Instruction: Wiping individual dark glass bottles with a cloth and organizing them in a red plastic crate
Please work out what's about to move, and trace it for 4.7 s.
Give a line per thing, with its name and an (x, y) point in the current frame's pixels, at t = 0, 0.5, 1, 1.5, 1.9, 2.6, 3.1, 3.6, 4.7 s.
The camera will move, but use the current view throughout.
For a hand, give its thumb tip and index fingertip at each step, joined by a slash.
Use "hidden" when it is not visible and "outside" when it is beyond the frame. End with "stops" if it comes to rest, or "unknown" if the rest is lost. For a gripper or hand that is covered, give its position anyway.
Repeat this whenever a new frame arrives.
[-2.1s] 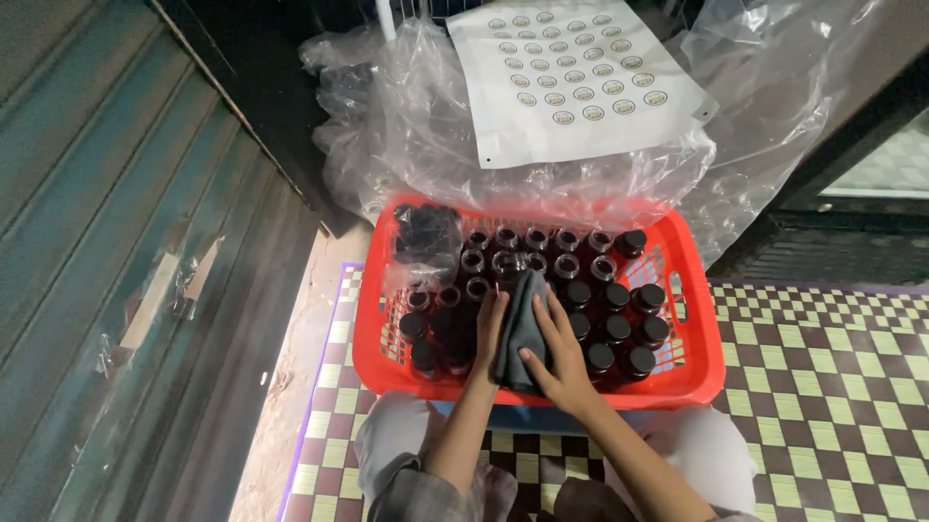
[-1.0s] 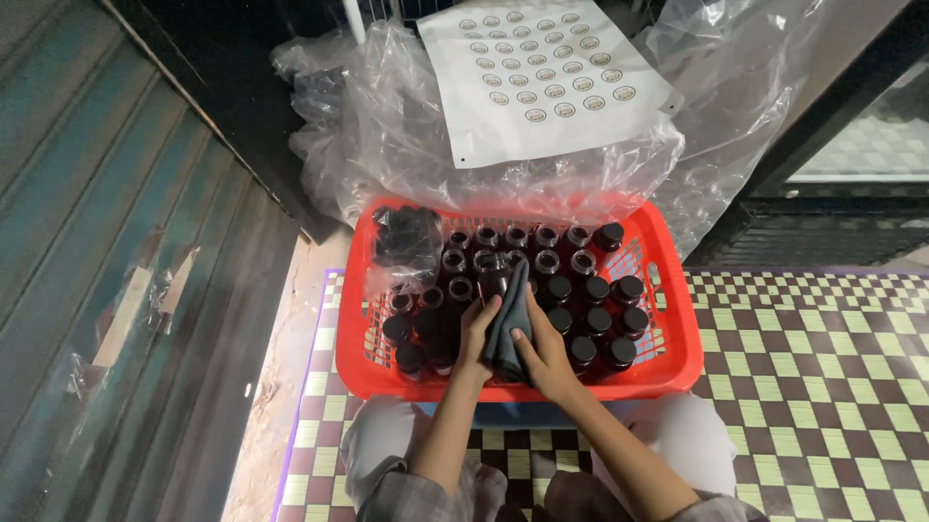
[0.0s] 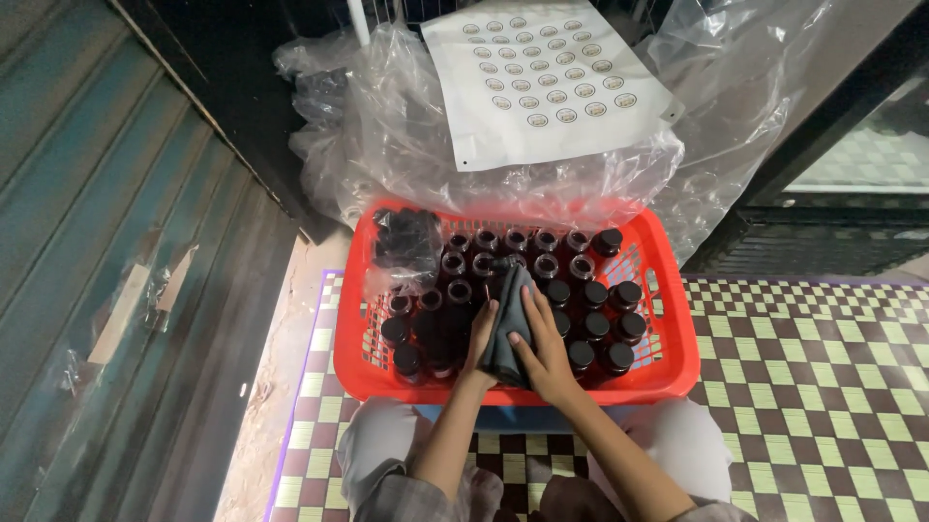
dark grey cloth: (509, 326) (518, 322) (497, 334) (505, 327) (521, 316) (500, 332) (513, 325) (529, 320) (526, 318)
left hand: (502, 285)/(510, 304) (501, 290)/(505, 310) (480, 285)/(497, 293) (476, 287)/(509, 298) (497, 291)/(507, 276) (492, 291)/(495, 281) (495, 294)/(507, 278) (508, 290)/(501, 283) (519, 295)/(519, 288)
right hand: (513, 334)/(524, 288) (528, 322)/(540, 280) (496, 352)/(499, 303) (511, 340)/(516, 291) (529, 320)/(537, 276) (501, 349)/(504, 299) (513, 333)/(523, 284) (534, 322)/(525, 297) (521, 332)/(545, 277)

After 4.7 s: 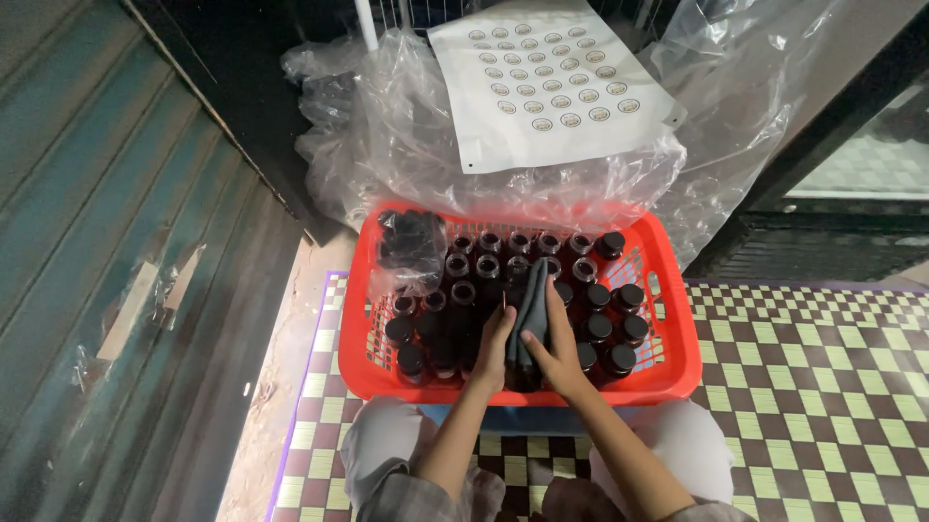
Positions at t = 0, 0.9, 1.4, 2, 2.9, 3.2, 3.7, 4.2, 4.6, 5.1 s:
dark glass bottle: (515, 322) (502, 319) (515, 319) (509, 318) (504, 317) (512, 318) (519, 331) (509, 324) (492, 320) (499, 317)
dark grey cloth: (531, 319) (516, 339) (522, 335) (525, 331) (514, 343) (517, 340) (528, 328) (531, 324) (517, 333) (509, 344)
left hand: (525, 296)/(524, 289) (494, 285)/(511, 303) (513, 304)/(524, 296) (495, 293)/(510, 284) (495, 301)/(496, 284) (499, 301)/(502, 288) (509, 304)/(522, 300) (512, 303)/(515, 286) (479, 292)/(484, 280) (488, 310)/(507, 310)
right hand: (526, 333)/(551, 279) (522, 347)/(527, 293) (517, 339)/(539, 282) (525, 323)/(546, 282) (509, 351)/(533, 288) (511, 348)/(541, 286) (528, 324)/(563, 274) (526, 313)/(533, 282) (513, 338)/(529, 280) (503, 355)/(508, 304)

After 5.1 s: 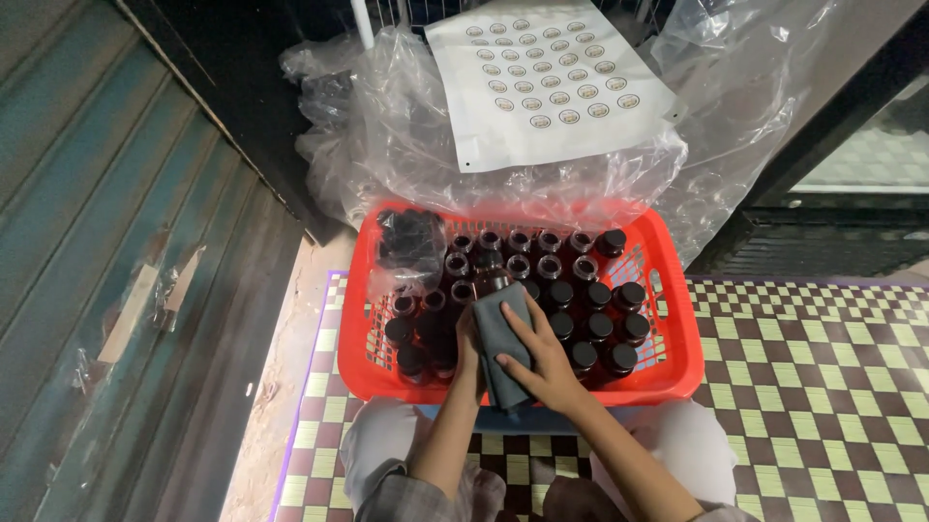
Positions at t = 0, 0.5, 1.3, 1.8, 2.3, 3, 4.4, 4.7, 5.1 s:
dark glass bottle: (496, 316) (517, 322) (485, 318) (506, 316) (525, 353) stops
dark grey cloth: (505, 344) (524, 326) (511, 341) (514, 334) (543, 305) stops
left hand: (485, 309)/(504, 309) (505, 304)/(517, 298) (478, 292)/(477, 283) (489, 298)/(505, 288) (521, 321)/(535, 305) (529, 314)/(529, 301) (529, 325)/(524, 299) stops
right hand: (500, 355)/(504, 304) (520, 334)/(538, 281) (510, 345)/(517, 292) (510, 341)/(517, 291) (543, 310)/(555, 270) (549, 291)/(545, 288) (540, 295)/(546, 291) (545, 303)/(535, 286) (540, 294)/(543, 282)

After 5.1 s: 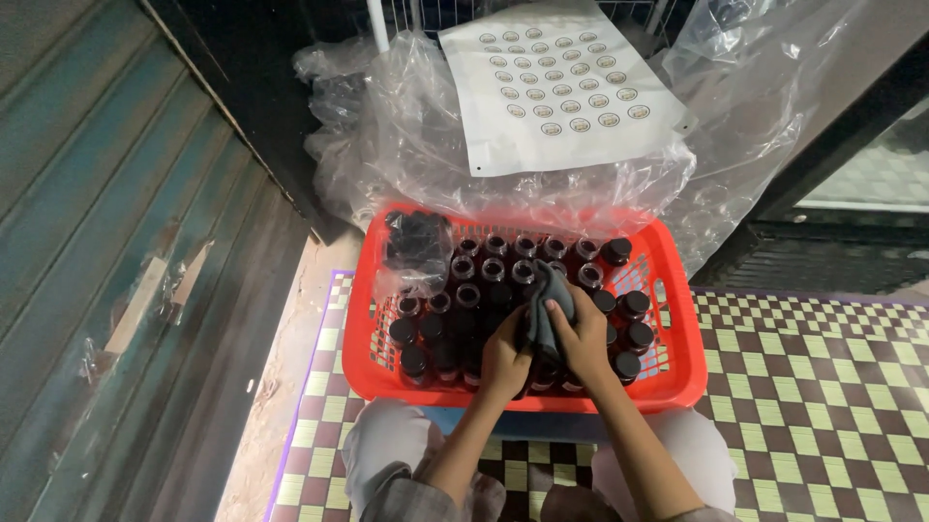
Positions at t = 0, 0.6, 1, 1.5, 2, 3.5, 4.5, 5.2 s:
right hand: (549, 299)/(552, 287) (549, 307)/(555, 288) (544, 318)/(546, 284) (548, 310)/(554, 287) (552, 313)/(555, 286) (550, 304)/(560, 291) (553, 304)/(562, 288) (556, 310)/(566, 291)

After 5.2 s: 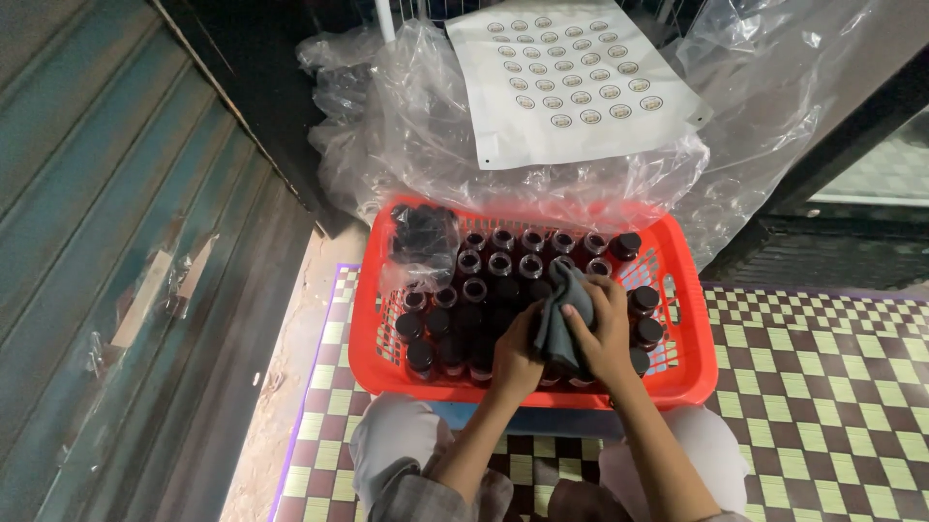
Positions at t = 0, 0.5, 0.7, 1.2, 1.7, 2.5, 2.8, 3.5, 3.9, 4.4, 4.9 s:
dark glass bottle: (546, 360) (546, 359) (543, 358) (546, 350) (547, 355) (500, 316) (517, 320) (498, 323) (517, 316) (506, 318) (535, 333)
dark grey cloth: (562, 312) (559, 313) (556, 312) (564, 315) (564, 313) (512, 338) (520, 341) (516, 341) (526, 332) (525, 331) (541, 324)
left hand: (550, 329)/(542, 304) (546, 329)/(539, 302) (543, 328)/(535, 304) (555, 334)/(548, 308) (551, 335)/(544, 311) (487, 290)/(508, 289) (499, 300)/(523, 301) (506, 292)/(507, 292) (496, 293)/(525, 284) (508, 297)/(519, 296) (525, 308)/(540, 318)
right hand: (566, 305)/(576, 285) (564, 303)/(569, 283) (562, 304)/(567, 284) (575, 310)/(581, 286) (562, 313)/(565, 299) (514, 348)/(519, 298) (512, 355)/(516, 303) (513, 355)/(524, 296) (525, 342)/(539, 285) (530, 339)/(538, 287) (542, 328)/(562, 275)

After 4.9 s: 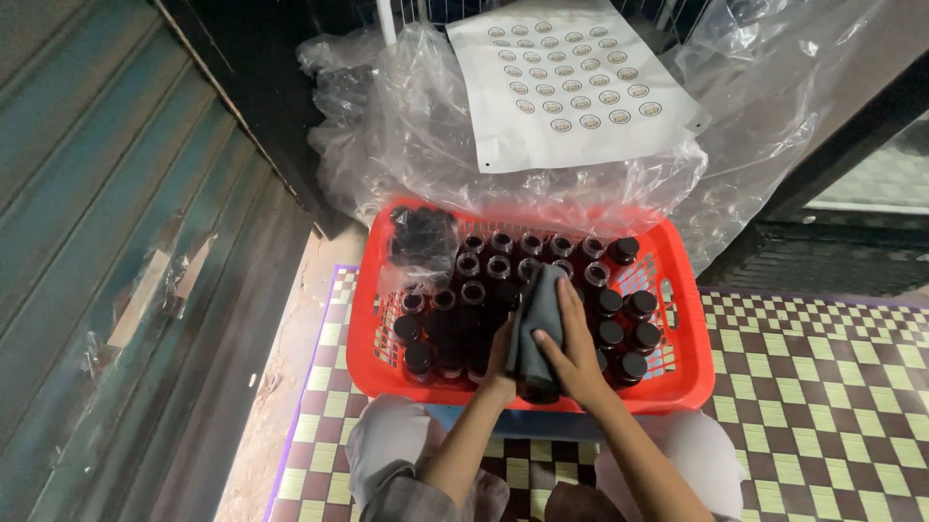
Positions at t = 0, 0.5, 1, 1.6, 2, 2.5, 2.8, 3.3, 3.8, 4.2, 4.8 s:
dark glass bottle: (533, 336) (502, 320) (522, 321) (507, 314) (520, 320) (527, 326) (498, 324) (531, 327) (511, 316) (522, 322) (530, 335)
dark grey cloth: (539, 328) (514, 342) (528, 333) (517, 338) (526, 335) (542, 321) (514, 343) (536, 326) (525, 332) (526, 337) (543, 318)
left hand: (523, 311)/(537, 321) (486, 297)/(502, 305) (521, 305)/(536, 298) (500, 298)/(523, 297) (506, 302)/(530, 300) (538, 318)/(523, 291) (498, 303)/(511, 297) (520, 309)/(535, 294) (506, 300)/(518, 300) (506, 300)/(522, 293) (529, 312)/(536, 306)
right hand: (539, 332)/(561, 279) (514, 358)/(527, 298) (525, 343)/(540, 287) (516, 350)/(536, 294) (520, 343)/(539, 289) (545, 322)/(562, 279) (511, 356)/(524, 299) (532, 335)/(553, 281) (527, 340)/(548, 288) (521, 346)/(536, 290) (545, 319)/(557, 273)

